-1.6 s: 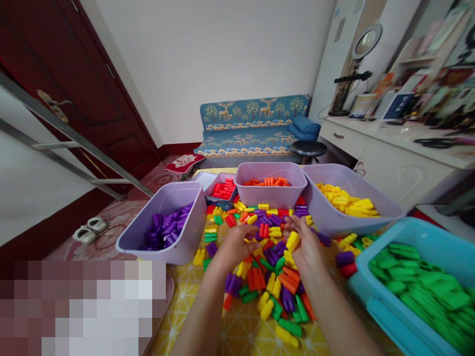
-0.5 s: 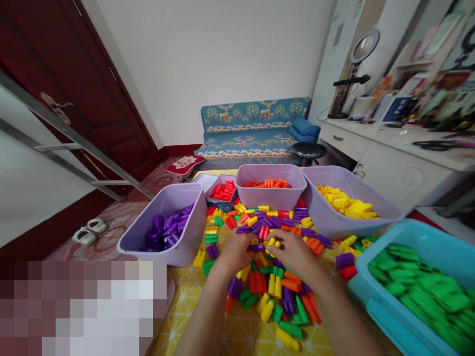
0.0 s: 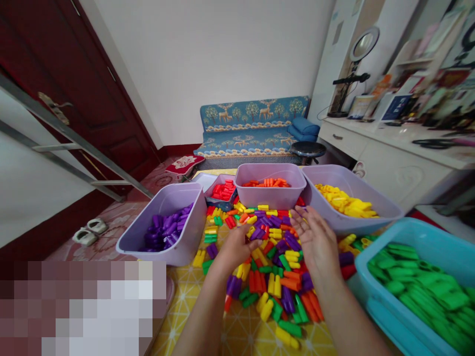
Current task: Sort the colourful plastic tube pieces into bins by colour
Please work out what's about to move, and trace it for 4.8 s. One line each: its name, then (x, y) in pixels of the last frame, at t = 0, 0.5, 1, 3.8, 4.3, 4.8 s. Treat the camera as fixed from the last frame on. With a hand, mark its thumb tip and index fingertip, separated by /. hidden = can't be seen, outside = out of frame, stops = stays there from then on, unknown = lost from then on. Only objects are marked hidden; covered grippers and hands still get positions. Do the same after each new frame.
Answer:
heap of mixed-colour tube pieces: (271, 282) (271, 282) (271, 282) (295, 284) (261, 255) (257, 244)
left hand: (261, 241)/(256, 234) (264, 239)/(258, 239) (261, 229)/(261, 220) unknown
right hand: (309, 213)/(308, 208) (262, 234)/(261, 228) (262, 237)/(258, 228) (302, 337)/(311, 288) (264, 266)/(269, 238) (266, 250)/(267, 232)

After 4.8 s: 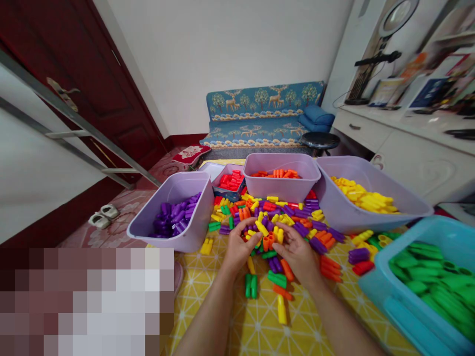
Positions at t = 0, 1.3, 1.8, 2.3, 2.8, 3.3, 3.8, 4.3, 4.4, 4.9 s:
heap of mixed-colour tube pieces: (266, 235) (269, 235) (267, 244) (271, 247) (272, 251) stops
purple tube piece: hidden hidden hidden hidden (268, 239) (265, 236) (225, 212) hidden hidden hidden
purple tube piece: hidden hidden hidden (278, 227) (282, 231) (280, 230) (267, 232) (266, 231) (268, 230) (260, 226)
left hand: (261, 234)/(257, 221) (257, 233)/(251, 213) (268, 241)/(262, 224) (267, 241)/(264, 227) (271, 243)/(266, 235) (269, 242)/(265, 236) (225, 214)/(224, 207) (227, 214)/(219, 196) (259, 226)/(251, 207) (259, 230)/(259, 223)
right hand: (275, 242)/(276, 224) (281, 216)/(287, 203) (272, 233)/(264, 222) (275, 232)/(270, 218) (274, 234)/(269, 222) (274, 230)/(270, 221) (272, 233)/(268, 226) stops

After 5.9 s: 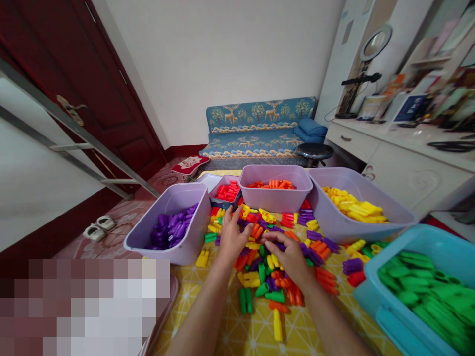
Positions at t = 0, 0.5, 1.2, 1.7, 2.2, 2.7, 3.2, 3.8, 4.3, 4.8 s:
red tube piece: hidden (261, 232) (266, 238) (263, 232) (230, 190) hidden hidden hidden hidden hidden
orange tube piece: hidden hidden hidden hidden (250, 244) (250, 244) (263, 231) (270, 222) hidden hidden
left hand: (250, 223)/(242, 208) (261, 236)/(265, 226) (269, 243)/(268, 246) (265, 237)/(268, 234) (235, 192)/(234, 192) (249, 225)/(251, 212) (261, 240)/(266, 225) (259, 235)/(264, 228) (257, 236)/(264, 229) (256, 229)/(260, 219)
right hand: (266, 240)/(263, 237) (275, 235)/(274, 225) (268, 239)/(266, 236) (277, 232)/(272, 232) (278, 231)/(272, 232) (277, 232)/(272, 232) (271, 236)/(272, 227) (274, 228)/(274, 223) (268, 212)/(268, 206) (261, 229)/(258, 226)

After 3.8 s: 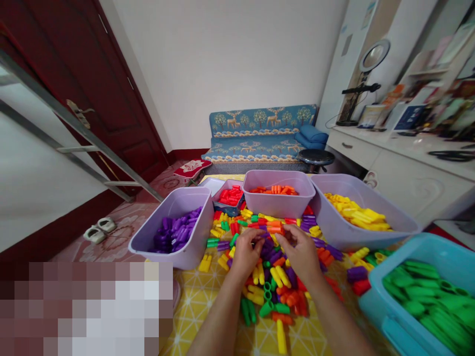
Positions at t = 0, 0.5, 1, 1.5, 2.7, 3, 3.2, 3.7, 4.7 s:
yellow tube pieces: hidden hidden hidden (269, 235) (264, 240) (268, 244) (267, 244) (266, 245) (280, 248)
left hand: (262, 240)/(267, 233) (261, 241)/(267, 234) (260, 234)/(264, 224) (257, 232)/(261, 228) (260, 236)/(263, 230) (263, 237)/(266, 234) (258, 233)/(263, 232) (233, 218)/(227, 215) (270, 229)/(271, 228)
right hand: (277, 233)/(278, 228) (271, 217)/(271, 211) (265, 234)/(262, 231) (266, 239)/(269, 240) (263, 245)/(262, 236) (267, 249)/(266, 244) (268, 250)/(262, 240) (267, 250)/(263, 242) (276, 249)/(276, 250)

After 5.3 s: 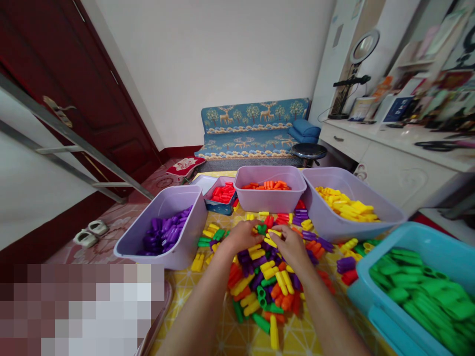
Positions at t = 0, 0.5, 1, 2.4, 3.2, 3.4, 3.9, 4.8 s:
yellow tube pieces: (272, 238) (270, 239) (267, 237) (327, 191) stops
red tube piece: hidden hidden hidden (263, 236) (256, 232) (247, 230) hidden hidden
left hand: (262, 237)/(263, 225) (262, 247)/(261, 230) (265, 248)/(260, 231) (254, 236)/(248, 224) (257, 238)/(255, 228) (245, 229)/(244, 225) (238, 210)/(231, 200) (247, 234)/(251, 229)
right hand: (271, 233)/(272, 231) (272, 239)/(268, 234) (270, 236)/(269, 234) (265, 240)/(263, 240) (261, 232)/(261, 232) (265, 226)/(262, 224) (268, 225)/(265, 225) (255, 239)/(252, 226)

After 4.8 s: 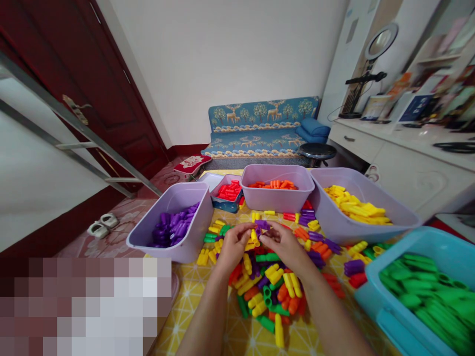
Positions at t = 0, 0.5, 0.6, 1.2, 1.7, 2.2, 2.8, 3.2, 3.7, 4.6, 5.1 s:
purple tube piece: (263, 228) (265, 235) (265, 236) (274, 236) (268, 234) (174, 211) hidden hidden hidden hidden hidden
green tube piece: hidden hidden hidden (263, 262) (263, 262) (263, 262) (266, 255) (265, 251) (259, 245) (265, 247) (263, 229)
left hand: (253, 232)/(257, 227) (262, 244)/(265, 230) (262, 245)/(265, 230) (259, 236)/(256, 228) (266, 241)/(265, 229) (190, 213)/(188, 206) (259, 235)/(259, 223) (264, 245)/(263, 224) (260, 256)/(266, 234) (258, 244)/(252, 218) (260, 229)/(256, 215)
right hand: (261, 237)/(258, 224) (265, 233)/(259, 229) (266, 235)/(261, 230) (273, 241)/(268, 235) (269, 240)/(268, 233) (276, 225)/(276, 220) (273, 254)/(268, 252) (272, 234)/(268, 234) (266, 250)/(259, 231) (268, 242)/(267, 240) (263, 234)/(263, 235)

